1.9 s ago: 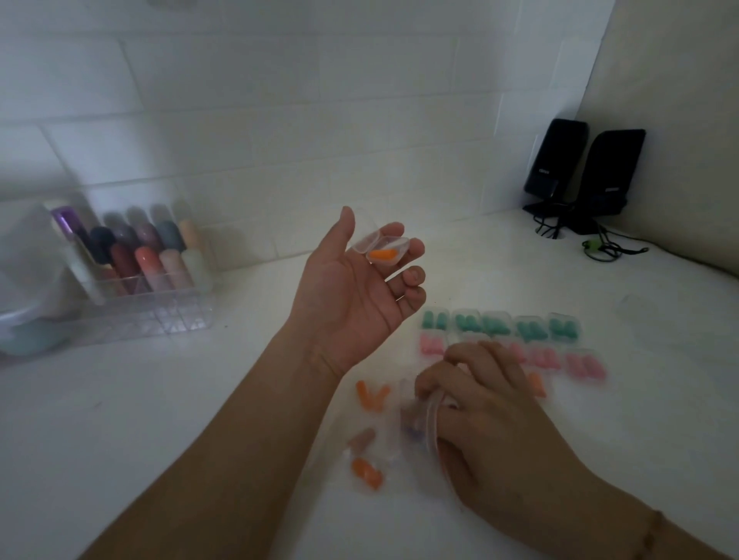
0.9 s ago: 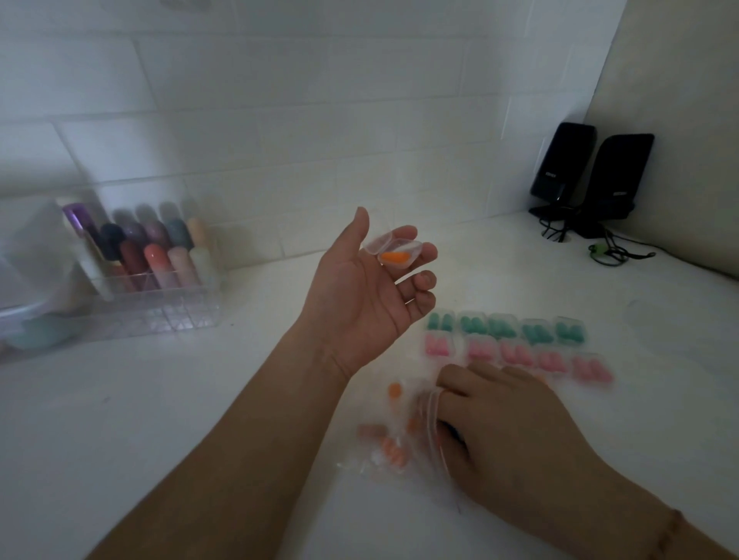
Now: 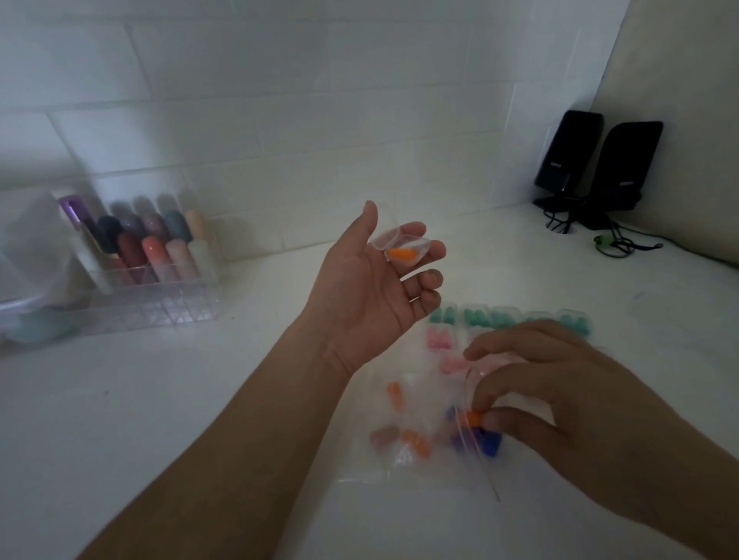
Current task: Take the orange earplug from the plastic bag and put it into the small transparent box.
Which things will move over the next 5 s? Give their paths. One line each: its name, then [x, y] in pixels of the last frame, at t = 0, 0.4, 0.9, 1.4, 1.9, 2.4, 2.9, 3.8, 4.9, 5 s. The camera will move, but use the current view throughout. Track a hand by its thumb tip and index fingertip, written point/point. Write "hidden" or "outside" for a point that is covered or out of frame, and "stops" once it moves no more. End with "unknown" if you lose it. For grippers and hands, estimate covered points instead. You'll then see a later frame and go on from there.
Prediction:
small transparent box: [401, 246] [451, 274] [477, 305] [499, 322] [519, 392] [547, 391] [576, 390] stops
small transparent box: hidden hidden hidden hidden hidden hidden outside [727, 368] [602, 331] [593, 332]
orange earplug: [401, 253] [451, 284] [475, 315] [495, 324] hidden hidden hidden hidden hidden hidden
orange earplug: [471, 418] [553, 288] [493, 308] [511, 324] hidden hidden hidden hidden hidden hidden
left hand: [382, 202]/[427, 235] [446, 224]/[487, 265] [480, 248]/[536, 298] [523, 352]/[512, 238] [600, 417]/[581, 390] [666, 393]/[621, 360] outside outside/[729, 362] [603, 321]/[624, 323] [600, 322]/[607, 319]
right hand: [481, 417]/[476, 415] [570, 311]/[558, 294] [503, 317]/[492, 303] [525, 318]/[508, 320] [601, 369]/[630, 372] [694, 323]/[700, 349] outside outside/[736, 375] [660, 340]/[641, 317] [652, 336]/[624, 328]

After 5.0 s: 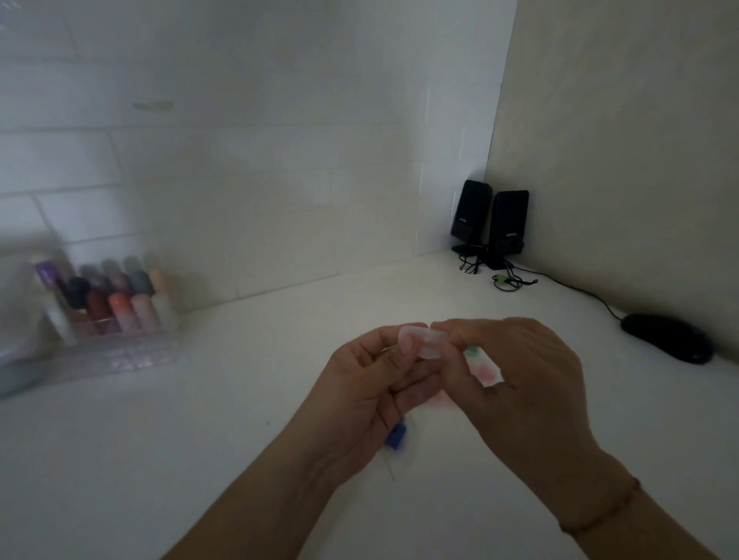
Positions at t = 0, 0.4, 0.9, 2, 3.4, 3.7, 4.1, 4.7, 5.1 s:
clear zip plastic bag: [395, 448] [395, 448] [334, 439] [325, 434] [310, 442] [299, 439] [290, 436] [279, 432] [291, 436]
small transparent box: [423, 342] [349, 308] [315, 333] [326, 333] [302, 336] [304, 337] [302, 340] stops
orange earplug: [338, 448] [338, 448] [338, 448] [364, 340] [303, 346] stops
orange earplug: [319, 413] [319, 413] [319, 413] [319, 413] [319, 413] hidden hidden hidden [309, 426]
left hand: [420, 335]/[439, 334] [346, 312]/[358, 298] [316, 318]/[328, 317] [317, 317]/[341, 319] [306, 332]/[317, 318] [308, 335]/[319, 321] [303, 334]/[315, 324] [306, 332]/[316, 328] [309, 332]/[320, 327]
right hand: [445, 341]/[441, 339] [416, 335]/[416, 336] [343, 460]/[334, 442] [366, 349]/[361, 334] [339, 430]/[316, 428] [326, 428]/[312, 422] [325, 399]/[332, 416] [290, 381]/[302, 405] [305, 423]/[312, 425]

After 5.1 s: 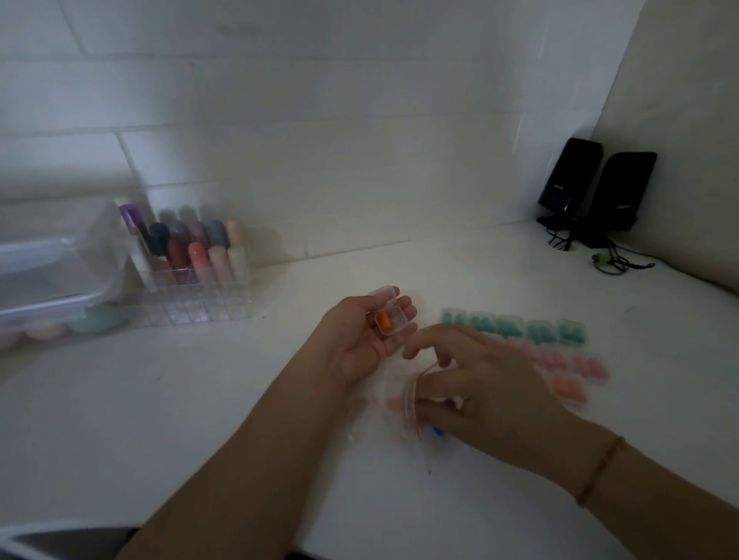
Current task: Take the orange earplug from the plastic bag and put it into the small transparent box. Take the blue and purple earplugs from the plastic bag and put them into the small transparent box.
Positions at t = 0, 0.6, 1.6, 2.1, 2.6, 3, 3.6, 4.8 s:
clear zip plastic bag: [390, 418] [415, 424] stops
small transparent box: [388, 314] [415, 310] [473, 328] hidden hidden hidden hidden hidden
small transparent box: hidden hidden hidden hidden hidden outside [560, 272] [417, 277]
orange earplug: [385, 321] [409, 319] [466, 329] hidden hidden hidden hidden hidden
orange earplug: [395, 404] [432, 295] [482, 329] hidden hidden hidden hidden hidden
blue earplug: [471, 444] [471, 444] [471, 444] [471, 444] [471, 444] [471, 444] [471, 444] [450, 443]
left hand: [392, 302]/[404, 297] [420, 293]/[433, 292] [484, 341]/[483, 253] [621, 399]/[607, 362] [658, 388]/[625, 359] outside/[713, 378] [546, 237]/[592, 269] [415, 270]/[434, 274]
right hand: [403, 405]/[407, 407] [433, 297]/[432, 293] [476, 342]/[482, 327] [630, 385]/[650, 378] [716, 355]/[738, 325] [730, 348]/outside [586, 281]/[573, 261] [432, 436]/[422, 408]

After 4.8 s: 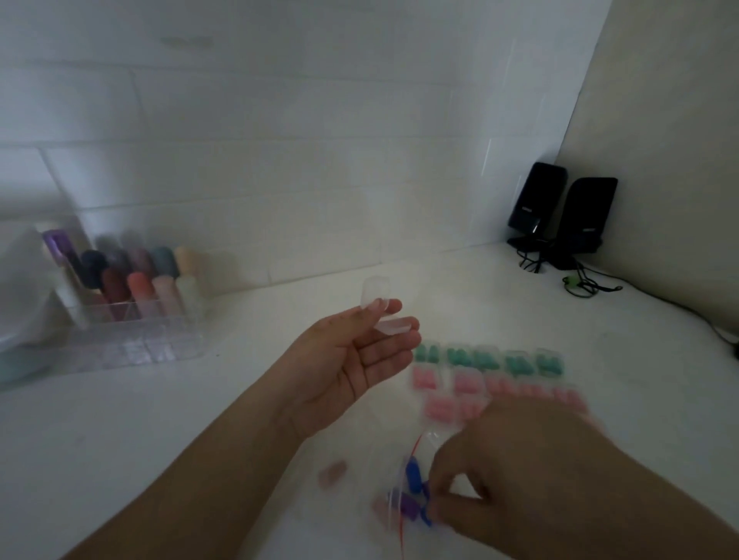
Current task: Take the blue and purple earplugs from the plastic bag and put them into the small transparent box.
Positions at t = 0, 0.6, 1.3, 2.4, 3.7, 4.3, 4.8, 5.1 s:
small transparent box: [386, 312] [387, 330] [414, 357] [393, 346] [397, 351] [407, 360] [408, 361] [417, 364]
blue earplug: [426, 514] [437, 498] [427, 355] [390, 354] [391, 360] [402, 370] stops
blue earplug: [413, 475] [413, 475] [413, 475] [413, 475] [399, 463] [426, 356] [412, 360] [419, 360]
left hand: [383, 305]/[405, 308] [383, 309]/[407, 318] [412, 327]/[446, 356] [386, 316]/[412, 343] [390, 321]/[413, 347] [401, 326]/[433, 357] [409, 334]/[431, 344] [433, 390]/[432, 301]
right hand: [404, 513]/[394, 470] [410, 489]/[432, 464] [440, 360]/[433, 357] [399, 457]/[378, 434] [376, 447]/[366, 417] [434, 361]/[425, 351] [451, 345]/[436, 328] [419, 361]/[419, 365]

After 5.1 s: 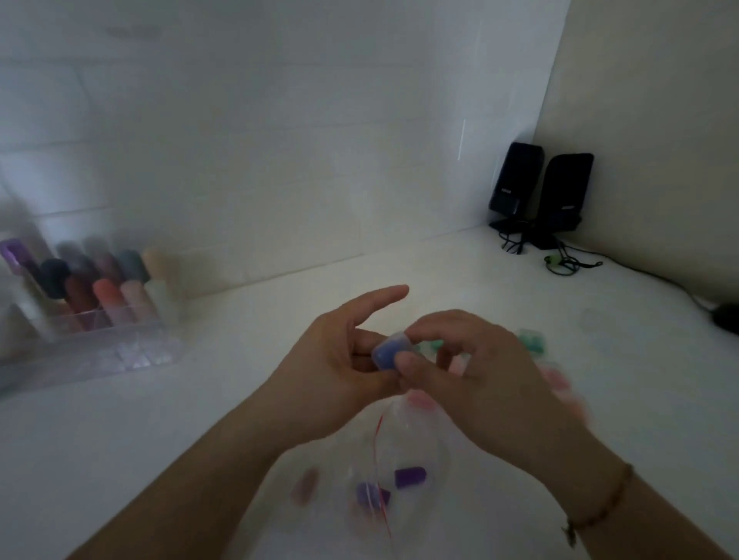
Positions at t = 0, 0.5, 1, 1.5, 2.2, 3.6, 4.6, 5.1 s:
small transparent box: [393, 351] [448, 322] [589, 327] [588, 348] [578, 350] stops
small transparent box: hidden hidden [609, 325] [609, 325] [547, 309] [455, 308] [446, 318] [348, 284]
blue earplug: [386, 354] [420, 324] [555, 326] hidden hidden hidden hidden [567, 357]
blue earplug: [397, 348] [444, 320] [580, 327] hidden hidden hidden hidden [578, 357]
left hand: [412, 377]/[408, 287] [450, 345]/[455, 303] [591, 349]/[589, 312] [585, 360]/[583, 330] [555, 285]/[571, 304] [435, 294]/[477, 301] [439, 316]/[453, 318] [345, 286]/[357, 282]
right hand: [394, 348]/[395, 352] [447, 309]/[448, 323] [630, 335]/[632, 317] [616, 345]/[630, 328] [564, 325]/[553, 281] [475, 320]/[475, 276] [471, 313]/[463, 325] outside/[326, 527]

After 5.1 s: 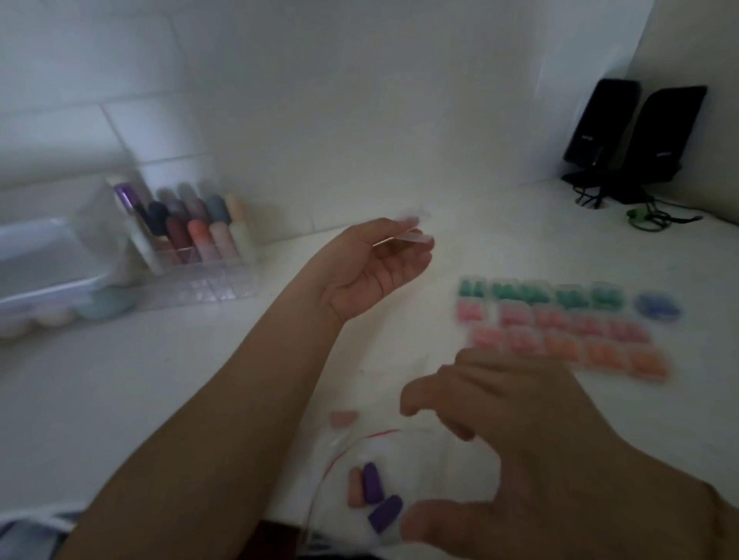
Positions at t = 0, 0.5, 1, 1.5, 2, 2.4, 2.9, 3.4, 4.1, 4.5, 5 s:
clear zip plastic bag: [375, 462] [415, 373] [439, 383] stops
small transparent box: [412, 229] [407, 234] [415, 252] [458, 267] [471, 274] [420, 234] [427, 239] [482, 273] [492, 285] [470, 252] [486, 264]
purple earplug: [386, 513] [386, 513] [434, 384] [479, 282] [460, 273] [414, 243] [420, 246] [490, 272] [475, 259] [465, 251] [483, 263]
purple earplug: [372, 483] [372, 483] [372, 483] [372, 483] [372, 483] [372, 483] [438, 369] [516, 251] [514, 276] [563, 245] [524, 249]
left hand: [411, 229]/[423, 225] [412, 237]/[425, 229] [432, 237]/[443, 238] [476, 244]/[491, 255] [486, 246]/[503, 256] [418, 209]/[443, 218] [426, 210]/[452, 222] [476, 235]/[519, 262] [494, 238]/[521, 274] [469, 216]/[505, 232] [480, 225]/[517, 245]
right hand: [393, 517]/[401, 424] [440, 332]/[433, 313] [410, 384]/[445, 355] [477, 306]/[479, 299] [463, 291]/[455, 279] [433, 398]/[465, 416] [437, 373]/[436, 370] [506, 286]/[508, 294] [511, 280]/[535, 315] [546, 262]/[563, 295] [529, 265]/[513, 252]

